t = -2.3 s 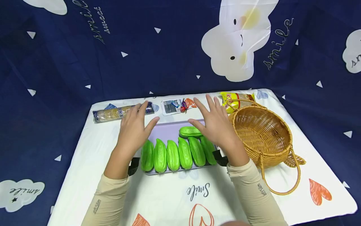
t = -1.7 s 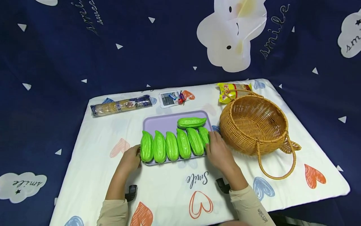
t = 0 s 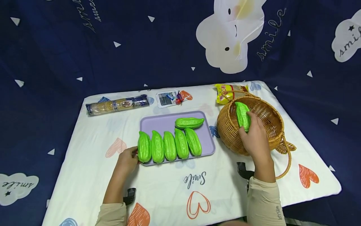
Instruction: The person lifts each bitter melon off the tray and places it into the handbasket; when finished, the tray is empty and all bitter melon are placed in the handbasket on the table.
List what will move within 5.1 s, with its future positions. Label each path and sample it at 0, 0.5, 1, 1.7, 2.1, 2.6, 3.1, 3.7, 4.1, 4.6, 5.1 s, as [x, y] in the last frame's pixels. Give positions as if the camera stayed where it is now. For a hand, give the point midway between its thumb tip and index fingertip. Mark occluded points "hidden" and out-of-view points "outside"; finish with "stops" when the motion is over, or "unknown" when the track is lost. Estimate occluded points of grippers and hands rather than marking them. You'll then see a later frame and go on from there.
green bitter melon: [243, 117] [242, 117] [234, 124] [234, 124] [234, 124] [234, 124] [234, 124] [234, 124] hidden hidden hidden
green bitter melon: [193, 142] [193, 142] [193, 142] [192, 139] [195, 138] [209, 128] [254, 117] [245, 127] [259, 132] stops
right hand: [243, 118] [242, 118] [234, 118] [187, 143] [193, 142] [207, 132] [250, 120] [251, 121] [222, 125] [173, 147] [179, 146]

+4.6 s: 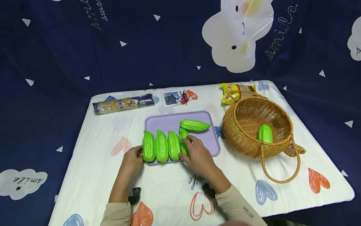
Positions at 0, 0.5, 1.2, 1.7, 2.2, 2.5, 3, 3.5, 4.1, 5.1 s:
green bitter melon: [184, 143] [187, 141] [211, 125] [254, 116] [251, 125] [257, 130] stops
green bitter melon: [174, 146] [174, 146] [174, 146] [174, 146] [174, 146] [174, 146] [174, 146] [176, 145] [182, 138] [251, 117]
right hand: [177, 147] [183, 146] [208, 131] [249, 121] [248, 122] [227, 125] [172, 150] [171, 152] [181, 145] [249, 126]

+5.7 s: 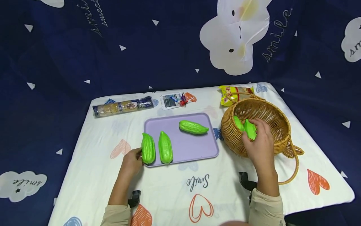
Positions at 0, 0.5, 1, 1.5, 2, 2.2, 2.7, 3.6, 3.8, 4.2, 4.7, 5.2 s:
green bitter melon: [165, 148] [165, 148] [163, 147] [164, 146] [179, 133] [205, 122] [249, 118] [240, 127] stops
right hand: [244, 127] [175, 142] [156, 154] [159, 156] [175, 143] [199, 133] [242, 126] [206, 129] [166, 145] [143, 158] [145, 159] [152, 156]

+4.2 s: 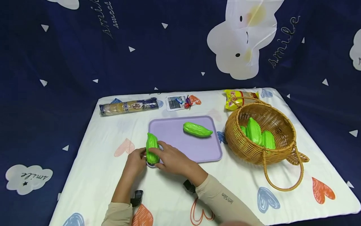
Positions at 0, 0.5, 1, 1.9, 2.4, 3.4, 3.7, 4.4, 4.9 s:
green bitter melon: [152, 149] [153, 147] [155, 147] [250, 121] [256, 131] stops
green bitter melon: [197, 130] [197, 130] [197, 130] [197, 130] [197, 130] [195, 130] [195, 130] [196, 130] [214, 119]
right hand: [147, 158] [148, 159] [156, 156] [250, 134] [252, 135] [194, 132] [197, 133] [198, 131] [216, 125]

